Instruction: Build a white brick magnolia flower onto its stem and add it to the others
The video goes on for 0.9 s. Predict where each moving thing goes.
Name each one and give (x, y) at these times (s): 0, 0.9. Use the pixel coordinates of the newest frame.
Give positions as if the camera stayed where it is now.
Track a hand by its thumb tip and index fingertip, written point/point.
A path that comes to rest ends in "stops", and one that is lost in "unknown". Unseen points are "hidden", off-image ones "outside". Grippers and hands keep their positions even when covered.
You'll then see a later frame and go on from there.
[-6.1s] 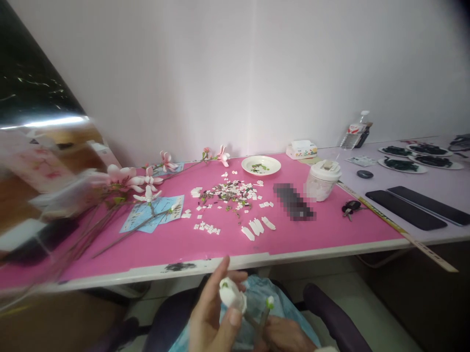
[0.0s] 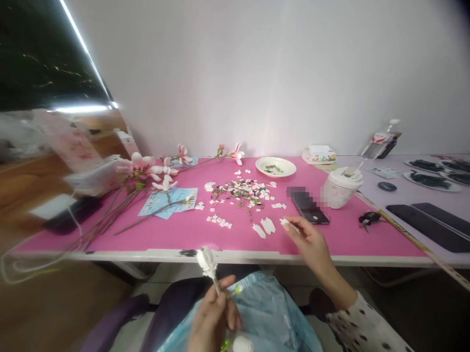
brick magnolia stem with white buds: (220, 297) (240, 306)
white brick petal: (287, 224) (270, 301)
left hand: (223, 290)/(232, 276) (238, 298)/(240, 283)
right hand: (283, 222)/(280, 222) (270, 308)/(263, 297)

